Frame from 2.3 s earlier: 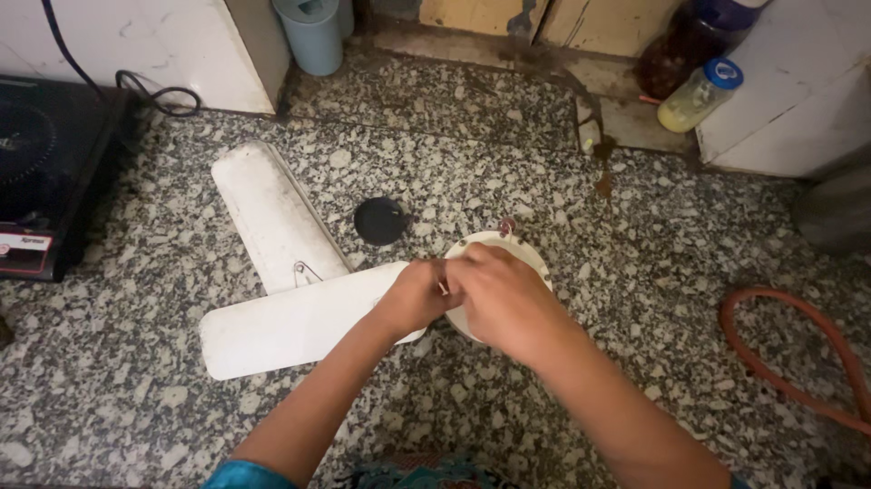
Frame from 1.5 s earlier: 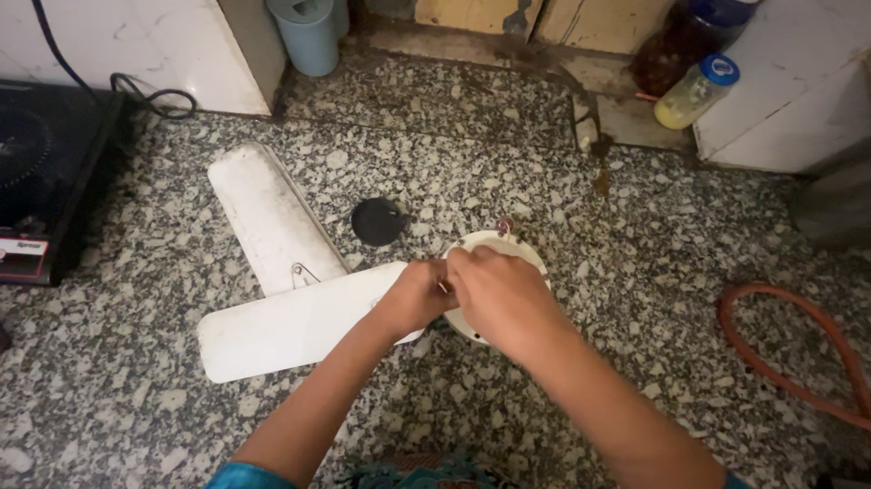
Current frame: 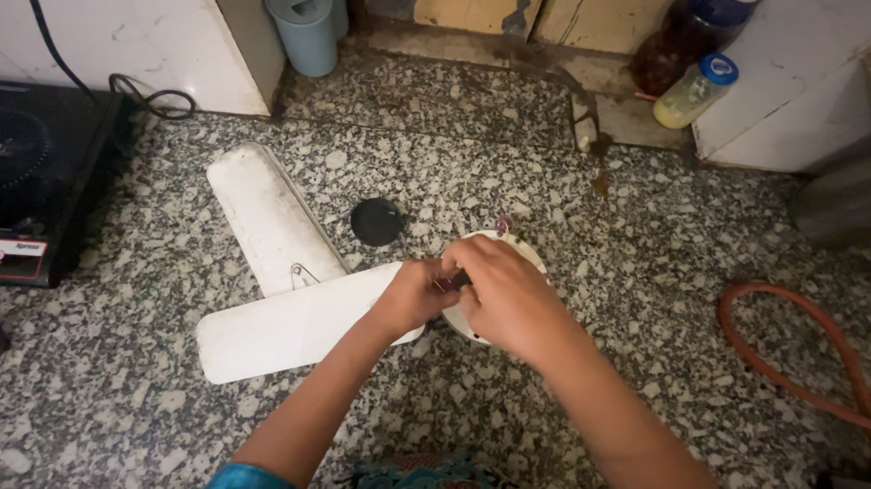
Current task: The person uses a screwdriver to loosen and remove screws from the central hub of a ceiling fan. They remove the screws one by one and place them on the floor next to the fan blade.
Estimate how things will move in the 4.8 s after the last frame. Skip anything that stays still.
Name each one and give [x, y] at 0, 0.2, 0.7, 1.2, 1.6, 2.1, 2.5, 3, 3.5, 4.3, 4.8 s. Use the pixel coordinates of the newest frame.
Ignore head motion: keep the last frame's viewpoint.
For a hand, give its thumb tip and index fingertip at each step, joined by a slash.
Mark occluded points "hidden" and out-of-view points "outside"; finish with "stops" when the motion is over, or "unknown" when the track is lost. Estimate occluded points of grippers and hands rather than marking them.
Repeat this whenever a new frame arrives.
black-handled screwdriver: [459, 277] [469, 271] [463, 269] [466, 278] [471, 277] [474, 283] [483, 288] [508, 283] [522, 283] [479, 295] [472, 295]
left hand: [457, 296]/[460, 279] [461, 299]/[461, 284] [457, 296]/[457, 284] [457, 299]/[456, 284] [454, 301]/[456, 284] [454, 299]/[458, 286] [456, 302]/[458, 286] [436, 302]/[438, 302] [435, 305]/[441, 289] stops
right hand: [461, 288]/[451, 267] [465, 274]/[472, 259] [452, 276]/[464, 254] [457, 282]/[455, 263] [467, 286]/[465, 253] [456, 285]/[470, 249] [462, 287]/[477, 269] [509, 284]/[512, 272] [527, 287]/[532, 272] [480, 299]/[486, 287] [476, 299]/[478, 288]

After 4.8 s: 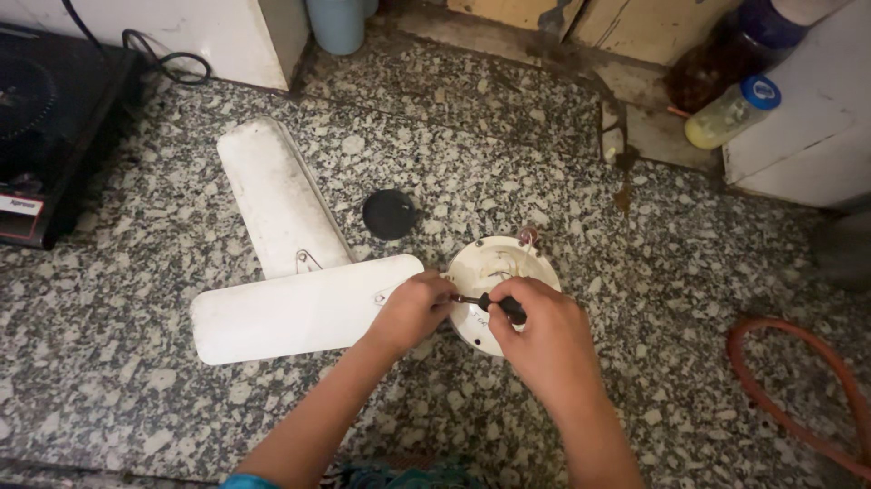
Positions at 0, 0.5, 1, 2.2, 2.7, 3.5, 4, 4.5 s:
black-handled screwdriver: [490, 304] [483, 308] [482, 303] [473, 290] [470, 284] [475, 282] [472, 286] [486, 281]
left hand: [447, 308]/[453, 296] [447, 309]/[454, 295] [447, 310]/[454, 295] [463, 309]/[474, 279] [463, 302]/[474, 281] [469, 301]/[480, 273] [473, 299]/[472, 275] [475, 300]/[482, 275]
right hand: [494, 309]/[497, 298] [486, 323]/[488, 306] [482, 311]/[485, 296] [462, 296]/[461, 273] [456, 298]/[479, 269] [467, 296]/[482, 274] [469, 293]/[465, 269] [474, 286]/[488, 269]

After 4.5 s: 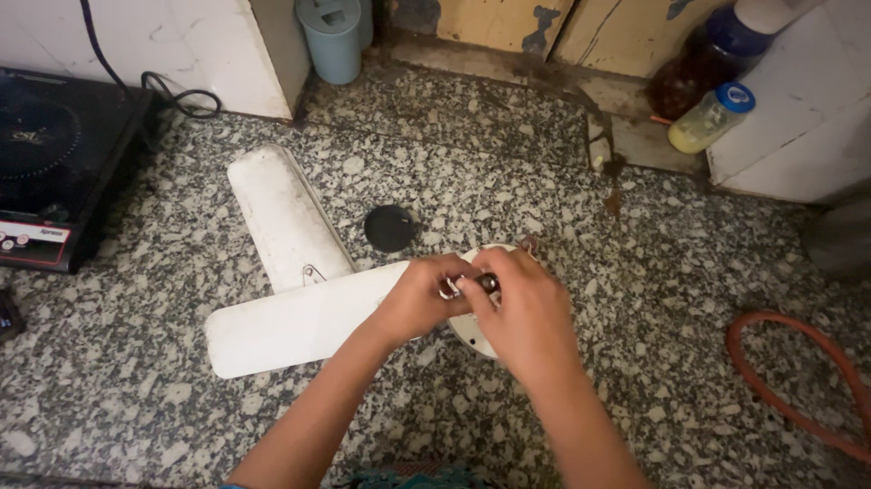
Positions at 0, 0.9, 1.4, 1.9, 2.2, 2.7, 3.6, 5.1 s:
right hand: [469, 289]/[482, 272] [466, 289]/[459, 268] [469, 288]/[479, 271] [471, 288]/[467, 261] [468, 285]/[466, 264] [469, 288]/[484, 272] [466, 285]/[473, 251] [472, 288]/[462, 265]

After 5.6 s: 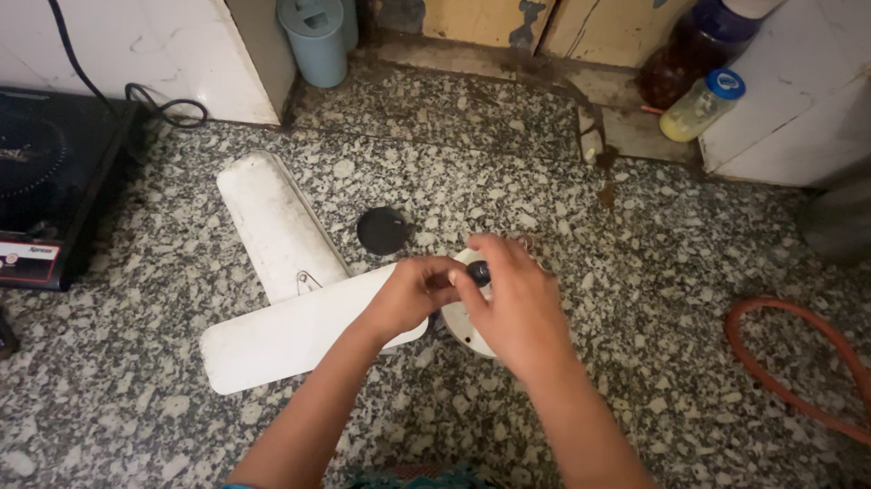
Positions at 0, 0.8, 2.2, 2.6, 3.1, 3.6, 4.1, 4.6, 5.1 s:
black-handled screwdriver: [475, 273] [466, 271] [469, 273] [471, 274] [474, 276] [463, 278] [493, 266] [525, 262] [532, 249]
left hand: [464, 295]/[467, 279] [461, 292]/[462, 282] [462, 295]/[462, 278] [466, 294]/[462, 278] [464, 297]/[466, 269] [443, 298]/[448, 287] [436, 267]/[434, 265] [375, 227]/[370, 219] [413, 353]/[421, 257]
right hand: [458, 275]/[475, 246] [456, 281]/[460, 253] [467, 284]/[463, 265] [460, 283]/[468, 269] [473, 280]/[475, 264] [469, 283]/[461, 266] [500, 271]/[506, 250] [558, 261]/[565, 249] [585, 248]/[585, 241]

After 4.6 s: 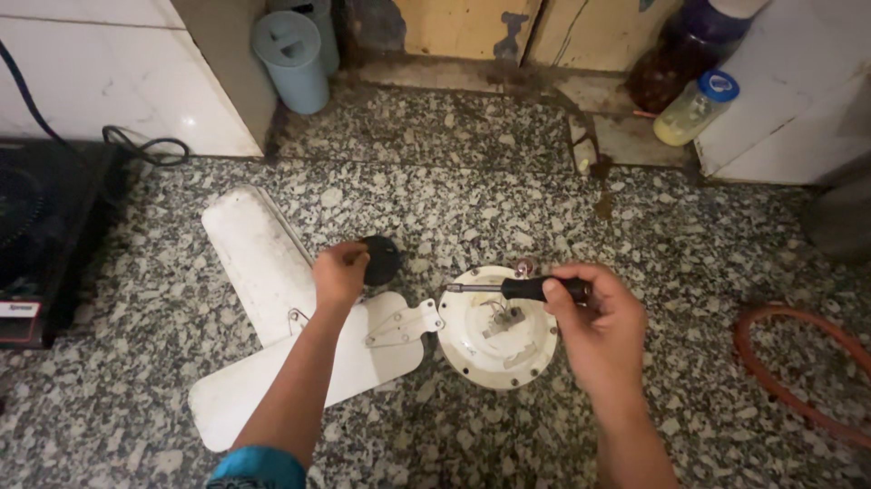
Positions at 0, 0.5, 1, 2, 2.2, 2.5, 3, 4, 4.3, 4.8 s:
black-handled screwdriver: [517, 288] [523, 275] [511, 288] [502, 272] [470, 300] [490, 303] [499, 296] [506, 296] [511, 295] [485, 300]
white fan blade: [308, 369] [313, 370] [259, 298] [271, 274] stops
left hand: [367, 254]/[361, 246] [411, 382]/[414, 284] [343, 374]/[399, 339] [362, 346]/[380, 285] [375, 281]/[376, 270] [369, 279]/[371, 276] [397, 279]/[390, 272] [443, 303]/[443, 293] [444, 305]/[441, 296] [449, 311]/[448, 301]
right hand: [551, 286]/[557, 273] [576, 272]/[576, 264] [565, 284]/[565, 277] [558, 285]/[526, 274] [505, 334]/[473, 298] [521, 340]/[491, 303] [531, 330]/[499, 295] [537, 329]/[509, 296] [510, 318]/[507, 297] [524, 317]/[498, 299]

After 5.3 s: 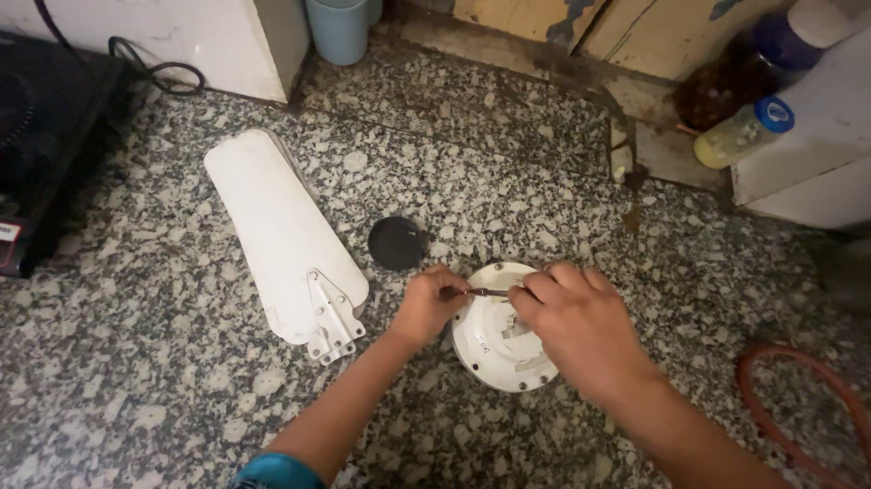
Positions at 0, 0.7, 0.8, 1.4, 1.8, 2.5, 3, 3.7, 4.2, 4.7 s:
black-handled screwdriver: [504, 293] [497, 291] [497, 292] [488, 290] [494, 288] [490, 291] [486, 290] [511, 276] [544, 299] [565, 308]
left hand: [467, 301]/[465, 290] [467, 300]/[467, 290] [468, 300]/[467, 290] [468, 301]/[467, 290] [468, 304]/[466, 293] [468, 305]/[468, 293] [469, 304]/[465, 291] [447, 300]/[465, 272] [407, 326]/[422, 296] [458, 292]/[459, 282]
right hand: [541, 318]/[521, 298] [545, 306]/[520, 296] [545, 306]/[521, 297] [530, 306]/[515, 293] [501, 309]/[497, 267] [507, 308]/[503, 282] [492, 313]/[499, 278] [518, 282]/[545, 277] [567, 302]/[576, 295] [596, 317]/[590, 313]

